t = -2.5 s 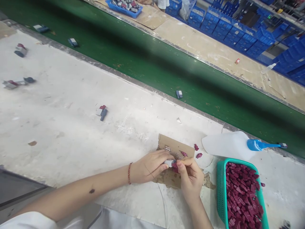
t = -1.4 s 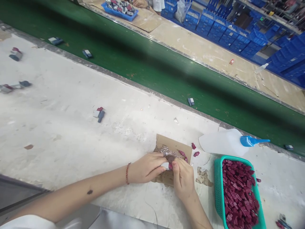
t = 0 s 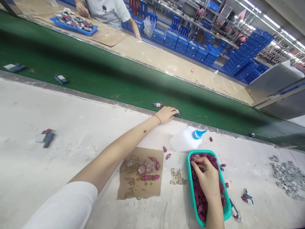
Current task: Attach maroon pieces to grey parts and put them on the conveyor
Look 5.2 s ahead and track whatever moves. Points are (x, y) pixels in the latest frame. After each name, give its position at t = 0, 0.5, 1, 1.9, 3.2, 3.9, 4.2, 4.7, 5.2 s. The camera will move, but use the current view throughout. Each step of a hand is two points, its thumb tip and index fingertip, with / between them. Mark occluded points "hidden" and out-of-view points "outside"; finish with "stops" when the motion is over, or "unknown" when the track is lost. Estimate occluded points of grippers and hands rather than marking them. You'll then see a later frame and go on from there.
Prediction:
grey plastic part: (177, 114) (182, 117) (147, 122) (94, 154) (103, 160) (108, 165) (112, 160) (124, 91) (145, 98)
maroon plastic piece: (193, 160) (196, 161) (170, 172) (126, 166) (121, 164) (118, 165) (122, 162) (129, 92) (149, 101)
grey plastic part: (15, 67) (15, 67) (15, 67) (15, 67) (15, 67) (15, 67) (15, 67) (103, 102) (134, 115)
left hand: (172, 116)/(177, 113) (180, 117)/(185, 112) (154, 121)/(158, 120) (127, 154)/(134, 155) (128, 164)/(128, 162) (130, 171)/(124, 167) (134, 165)/(131, 157) (128, 95)/(127, 91) (139, 115)/(140, 112)
right hand: (192, 160)/(193, 163) (201, 159)/(198, 159) (178, 172)/(176, 170) (143, 165)/(142, 172) (140, 166)/(139, 167) (138, 167)/(136, 172) (142, 166)/(139, 165) (155, 162)/(150, 160) (200, 168)/(197, 164)

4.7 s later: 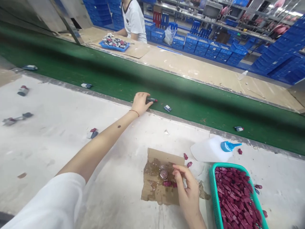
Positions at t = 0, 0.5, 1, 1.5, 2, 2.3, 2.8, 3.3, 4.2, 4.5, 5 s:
grey plastic part: (152, 100) (172, 107) stops
maroon plastic piece: (156, 101) (176, 110) stops
grey plastic part: (167, 108) (167, 108) (181, 113) (167, 121) (154, 132) (154, 155) (155, 160) (151, 161) (151, 172) (151, 173) (151, 174)
maroon plastic piece: hidden hidden (222, 178) (225, 177) (187, 173) (166, 170) (154, 172) (152, 169) (155, 173) (153, 174) (150, 175)
grey plastic part: (135, 111) (158, 121) (152, 123) (146, 125) (139, 127) stops
left hand: (153, 102)/(152, 99) (161, 121)/(162, 118) (182, 116)/(184, 113) (167, 123)/(166, 122) (152, 134)/(156, 131) (155, 154)/(157, 153) (155, 159)/(159, 154) (156, 163)/(158, 163) (156, 171)/(153, 177) (157, 172)/(154, 178) (158, 173)/(155, 179)
right hand: (178, 171)/(172, 168) (229, 187)/(225, 181) (217, 178)/(215, 178) (224, 178)/(226, 175) (194, 173)/(191, 165) (171, 168)/(177, 169) (161, 169)/(163, 177) (161, 168)/(163, 179) (167, 172)/(168, 174) (163, 174)/(163, 177) (160, 176)/(161, 180)

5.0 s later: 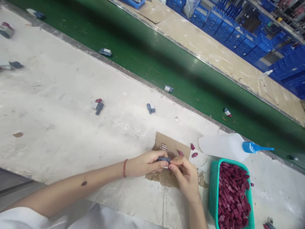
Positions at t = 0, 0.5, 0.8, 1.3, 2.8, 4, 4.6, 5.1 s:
grey plastic part: (164, 161) (163, 162) (166, 164) (177, 98) (261, 137) stops
maroon plastic piece: (170, 164) (170, 165) (170, 167) (181, 98) (229, 120) stops
grey plastic part: (169, 89) (169, 89) (169, 89) (169, 89) (162, 151) (162, 163) (162, 164) (184, 139)
maroon plastic piece: hidden hidden hidden hidden (171, 162) (170, 164) (168, 165) (191, 140)
left hand: (172, 162)/(164, 165) (172, 163)/(163, 165) (173, 165)/(163, 168) (175, 99)/(177, 97) (164, 158)/(161, 148) (164, 167)/(165, 165) (163, 168)/(164, 164) (167, 136)/(170, 132)
right hand: (170, 163)/(170, 167) (173, 165)/(174, 169) (173, 168)/(172, 170) (221, 175)/(217, 172) (174, 160)/(169, 162) (173, 161)/(171, 162) (169, 164)/(167, 166) (224, 173)/(219, 169)

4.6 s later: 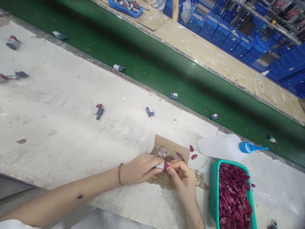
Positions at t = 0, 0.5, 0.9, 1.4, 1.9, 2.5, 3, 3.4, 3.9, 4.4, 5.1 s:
grey plastic part: (160, 166) (177, 140) (187, 96) (198, 105) stops
maroon plastic piece: (166, 167) (184, 142) (194, 98) (201, 110) stops
grey plastic part: (174, 95) (174, 95) (174, 95) (204, 112) (176, 139) (155, 143) (154, 144) (159, 158) (160, 165) (161, 165) (169, 165)
maroon plastic piece: hidden hidden hidden (238, 181) (220, 187) (167, 162) (167, 162) (174, 162) (169, 163) (168, 164) (173, 165)
left hand: (162, 170)/(163, 167) (164, 138)/(168, 135) (176, 99)/(177, 95) (195, 111)/(199, 108) (174, 132)/(175, 131) (163, 147)/(162, 141) (163, 148)/(160, 142) (165, 151)/(158, 162) (165, 157)/(156, 169) (165, 157)/(158, 169) (169, 159)/(163, 168)
right hand: (167, 166)/(166, 169) (223, 174)/(218, 170) (221, 169)/(219, 170) (235, 175)/(227, 167) (217, 181)/(209, 175) (173, 163)/(166, 162) (173, 164)/(167, 163) (177, 164)/(177, 163) (171, 167)/(171, 166) (170, 168)/(169, 167) (173, 171)/(168, 167)

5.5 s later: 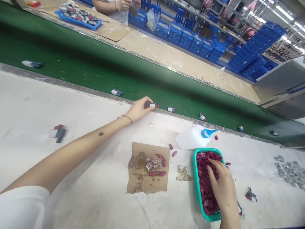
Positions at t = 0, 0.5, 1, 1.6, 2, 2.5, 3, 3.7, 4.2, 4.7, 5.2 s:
grey plastic part: (151, 105) (220, 122) stops
maroon plastic piece: (157, 106) (168, 108) (168, 108) (168, 108) (168, 108) (168, 108) (168, 108) (168, 108) (168, 108) (168, 108) hidden
grey plastic part: (171, 109) (179, 113) (175, 113) (128, 144) (125, 149) (123, 155) (130, 161) (128, 164) (139, 140) (157, 122) (172, 106)
maroon plastic piece: hidden (201, 159) (195, 172) (136, 164) (132, 161) (133, 162) (140, 160) (130, 163) (145, 139) (163, 121) (176, 107)
grey plastic part: (117, 93) (117, 93) (117, 93) (117, 93) (117, 93) (117, 93) (117, 93) (117, 93) (117, 93) (117, 93) (192, 114)
left hand: (153, 108)/(152, 105) (177, 116)/(180, 113) (178, 117)/(177, 115) (139, 148)/(138, 147) (138, 155)/(141, 144) (139, 155)/(137, 162) (142, 161)/(144, 166) (142, 166)/(144, 170) (144, 143)/(145, 142) (169, 107)/(171, 103) (189, 115)/(190, 114)
right hand: (207, 165)/(204, 160) (201, 160)/(199, 160) (193, 168)/(190, 169) (148, 160)/(149, 166) (148, 160)/(147, 166) (149, 160)/(148, 167) (155, 155)/(154, 159) (146, 163)/(143, 169) (197, 159)/(193, 156) (202, 156)/(197, 156) (208, 155)/(204, 152)

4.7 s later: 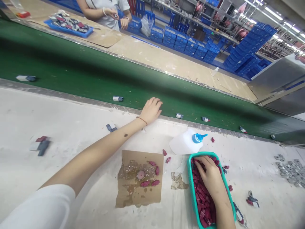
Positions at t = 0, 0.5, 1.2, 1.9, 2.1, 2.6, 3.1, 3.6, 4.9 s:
grey plastic part: (140, 128) (157, 111) stops
maroon plastic piece: (144, 128) (160, 112) stops
grey plastic part: (179, 116) (185, 117) (145, 124) stops
grey plastic part: (118, 99) (118, 99) (132, 103) (50, 167) (58, 173) (65, 174) (95, 181) (100, 182) (136, 104)
maroon plastic piece: hidden (201, 161) (207, 164) (136, 173) (139, 172) (138, 174) (140, 174) (136, 176) (149, 104)
left hand: (161, 111)/(164, 106) (183, 118)/(184, 117) (140, 104)/(141, 103) (132, 151)/(135, 149) (130, 159)/(132, 152) (128, 170)/(136, 156) (132, 176)/(134, 182) (132, 179)/(135, 183) (144, 106)/(143, 100)
right hand: (196, 160)/(192, 161) (202, 159)/(199, 156) (209, 160)/(207, 162) (139, 172)/(137, 177) (140, 171)/(138, 176) (140, 171)/(138, 177) (143, 171)/(142, 172) (138, 176)/(135, 181) (197, 162)/(194, 162)

